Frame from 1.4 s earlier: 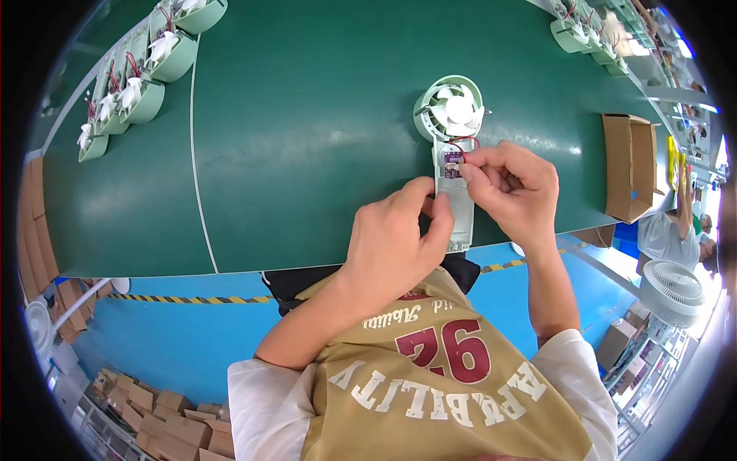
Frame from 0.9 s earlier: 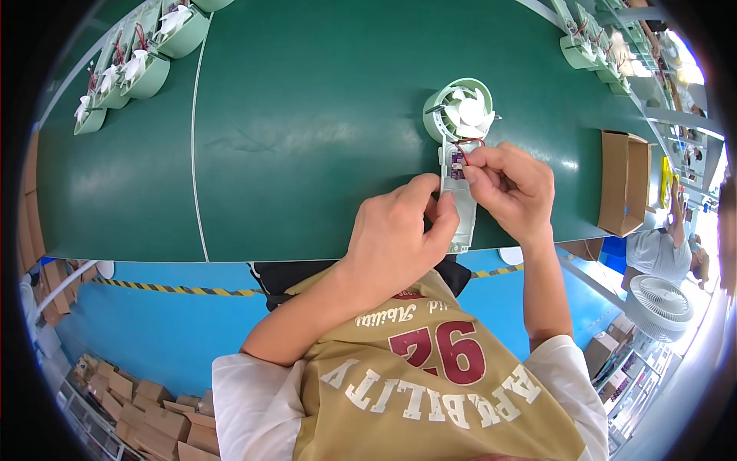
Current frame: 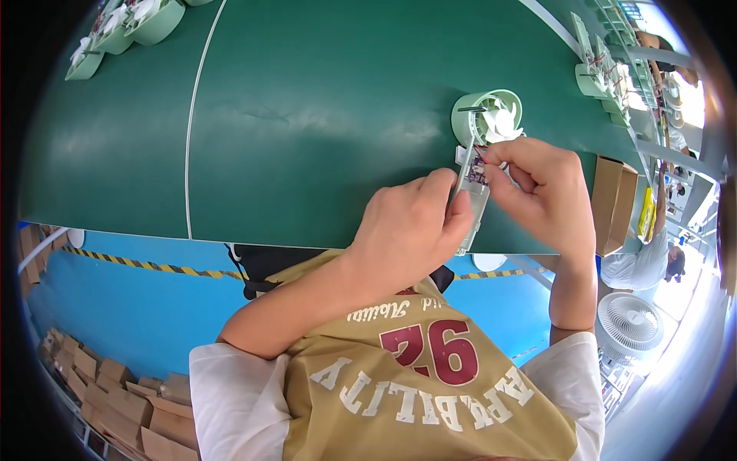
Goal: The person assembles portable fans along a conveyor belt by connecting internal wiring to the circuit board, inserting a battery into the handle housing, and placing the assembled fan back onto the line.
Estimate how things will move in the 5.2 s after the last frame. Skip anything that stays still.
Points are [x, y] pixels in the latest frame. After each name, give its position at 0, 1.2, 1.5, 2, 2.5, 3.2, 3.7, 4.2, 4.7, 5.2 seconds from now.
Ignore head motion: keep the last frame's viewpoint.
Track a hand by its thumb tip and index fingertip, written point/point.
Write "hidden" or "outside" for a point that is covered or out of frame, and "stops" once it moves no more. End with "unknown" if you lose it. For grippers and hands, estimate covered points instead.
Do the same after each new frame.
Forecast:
mint green handheld fan: [478, 159] [461, 134] [456, 132] [453, 145] stops
blue cylindrical battery: hidden hidden hidden [648, 228] [512, 245] [489, 267] [502, 272] [493, 271] [493, 259] [508, 194]
left hand: [457, 199]/[449, 186] [447, 174]/[433, 174] [441, 187]/[425, 175] [423, 227]/[417, 203] [457, 282]/[454, 256] [452, 282]/[454, 267] [444, 280]/[452, 258] [438, 269]/[454, 253] [431, 263]/[455, 250] [443, 209]/[420, 196]
right hand: [494, 176]/[494, 162] [630, 202]/[628, 200] [602, 199]/[602, 194] [637, 219]/[635, 216] [525, 246]/[523, 229] [486, 292]/[499, 263] [471, 286]/[468, 276] [461, 272]/[459, 259] [460, 265]/[459, 254] [481, 184]/[483, 175]

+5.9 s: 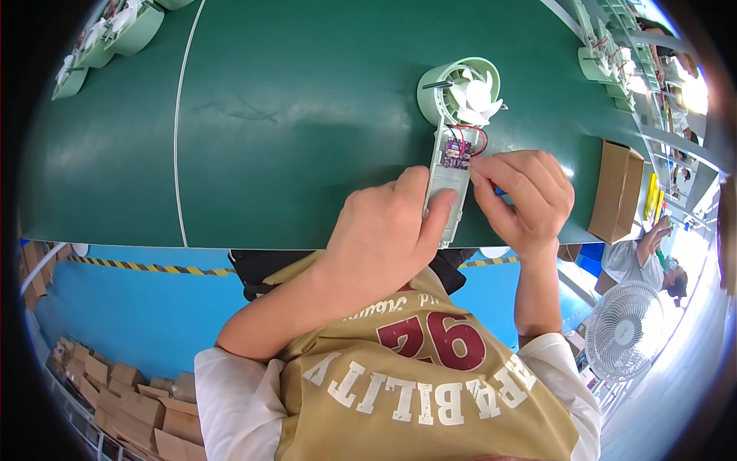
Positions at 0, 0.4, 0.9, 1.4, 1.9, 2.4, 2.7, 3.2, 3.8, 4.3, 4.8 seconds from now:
mint green handheld fan: [456, 141] [457, 141] [458, 140] [461, 143] [460, 145] [461, 143] [462, 144] [473, 145] [466, 147] [463, 157] [485, 149]
blue cylindrical battery: [501, 189] [493, 196] [496, 207] [499, 217] [492, 218] [475, 201] [473, 200] [506, 213] [498, 219] [499, 227] [528, 214]
left hand: [446, 199]/[421, 202] [446, 200]/[420, 204] [447, 205]/[424, 208] [449, 203]/[436, 194] [448, 207]/[443, 187] [446, 203]/[442, 185] [441, 202]/[435, 188] [448, 155]/[434, 136] [433, 150]/[405, 138] [417, 163]/[401, 152] [432, 179]/[413, 159]
right hand: [483, 170]/[484, 165] [479, 174]/[482, 169] [470, 190]/[478, 162] [478, 231]/[480, 184] [468, 232]/[475, 204] [458, 214]/[469, 188] [451, 216]/[467, 190] [447, 178]/[458, 152] [434, 174]/[452, 163] [439, 195]/[469, 128] [450, 158]/[448, 109]

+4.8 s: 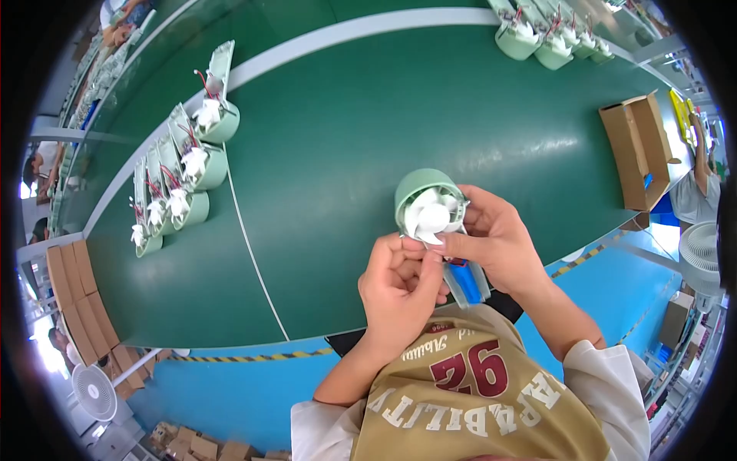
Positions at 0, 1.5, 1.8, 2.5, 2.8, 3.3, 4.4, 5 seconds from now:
mint green handheld fan: [443, 234] outside hidden hidden hidden hidden hidden hidden
blue cylindrical battery: [465, 281] outside hidden hidden hidden hidden hidden hidden
mint green handheld fan: [215, 97] [300, 121] [427, 245] [425, 229] [428, 229] [427, 228] [425, 229] [431, 227]
left hand: [435, 255]/[417, 245] [326, 136]/[311, 106] [443, 266]/[455, 246] [441, 276]/[433, 260] [448, 278]/[439, 262] [438, 274]/[429, 257] [439, 263]/[434, 250] [452, 272]/[432, 260]
right hand: [434, 240]/[429, 195] [487, 96]/[484, 84] [487, 207]/[478, 194] [466, 257]/[462, 253] [453, 269]/[452, 270] [456, 261]/[453, 261] [458, 256]/[453, 254] [465, 221]/[463, 216]

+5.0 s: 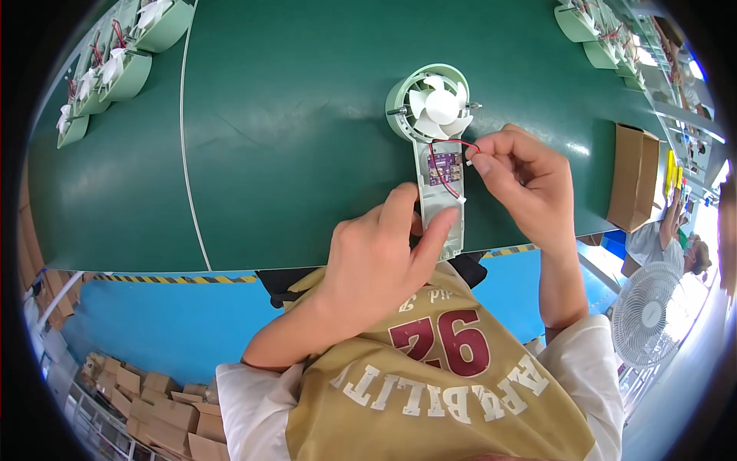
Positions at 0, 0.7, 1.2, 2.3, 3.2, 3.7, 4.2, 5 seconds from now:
left hand: [441, 218]/[422, 196] [439, 209]/[417, 207] [438, 209]/[417, 207] [438, 210]/[419, 209] [443, 213]/[427, 194] [426, 209]/[421, 201] [426, 214]/[407, 203] [429, 212]/[411, 212]
right hand: [476, 163]/[473, 157] [469, 170]/[468, 157] [468, 173]/[468, 165] [464, 158]/[453, 151] [465, 183]/[452, 188] [441, 195]/[428, 192] [449, 179]/[443, 172] [447, 178]/[440, 168]

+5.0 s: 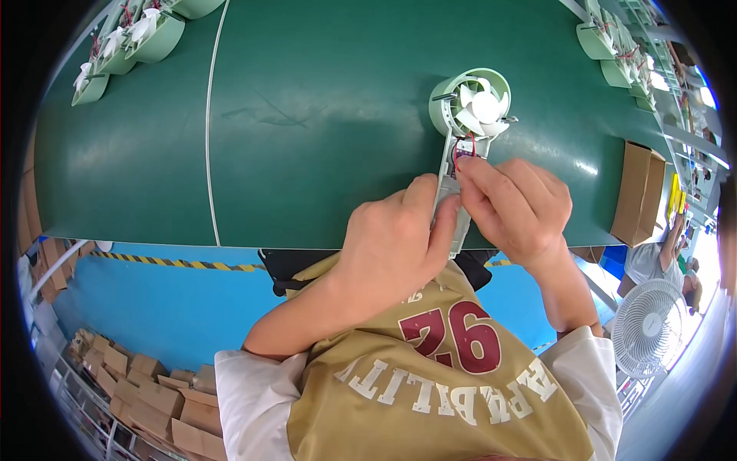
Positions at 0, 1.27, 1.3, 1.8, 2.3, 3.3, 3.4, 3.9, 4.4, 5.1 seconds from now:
mint green handheld fan: [465, 151] [463, 153] [463, 153] [466, 151] [473, 154] [477, 154] [467, 147] [470, 133] stops
left hand: [449, 205]/[430, 204] [456, 210]/[437, 209] [456, 210]/[436, 209] [455, 210]/[438, 201] [452, 175]/[439, 166] [455, 166]/[457, 163] [449, 160]/[450, 155] [402, 198]/[392, 163] [388, 200]/[387, 170] [495, 265]/[510, 236]
right hand: [469, 173]/[466, 161] [472, 167]/[465, 154] [472, 167]/[465, 153] [467, 168]/[463, 156] [488, 158]/[483, 148] [468, 159]/[464, 147] [483, 150]/[473, 138] [632, 181]/[633, 176] [622, 205]/[620, 189] [536, 252]/[525, 251]

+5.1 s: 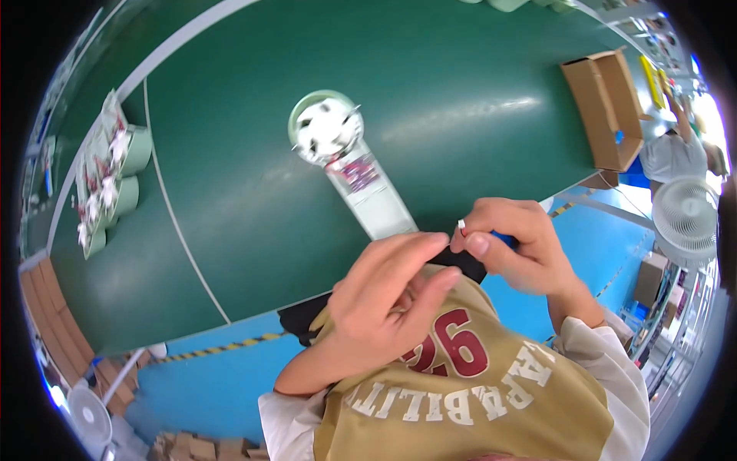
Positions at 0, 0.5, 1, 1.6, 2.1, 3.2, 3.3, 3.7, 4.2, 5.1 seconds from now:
mint green handheld fan: [351, 165] [351, 165] [351, 165] [361, 167] [364, 168] [366, 177] [370, 179] [373, 181] [378, 179] [373, 182]
blue cylindrical battery: [502, 240] [485, 241] [468, 242] [440, 155] [443, 160] [445, 208] [450, 215] [434, 235] [420, 225] [407, 228]
left hand: [436, 265]/[430, 235] [418, 263]/[415, 246] [416, 254]/[409, 245] [383, 211]/[372, 211] [387, 210]/[374, 210] [388, 222]/[381, 205] [389, 224]/[385, 207] [396, 226]/[393, 206] [399, 224]/[396, 204] [393, 230]/[382, 217]
right hand: [472, 235]/[466, 237] [446, 248]/[433, 241] [436, 258]/[430, 249] [411, 168]/[399, 161] [415, 171]/[402, 164] [441, 224]/[427, 179] [447, 231]/[431, 189] [435, 243]/[420, 201] [420, 230]/[411, 194] [414, 232]/[421, 211]

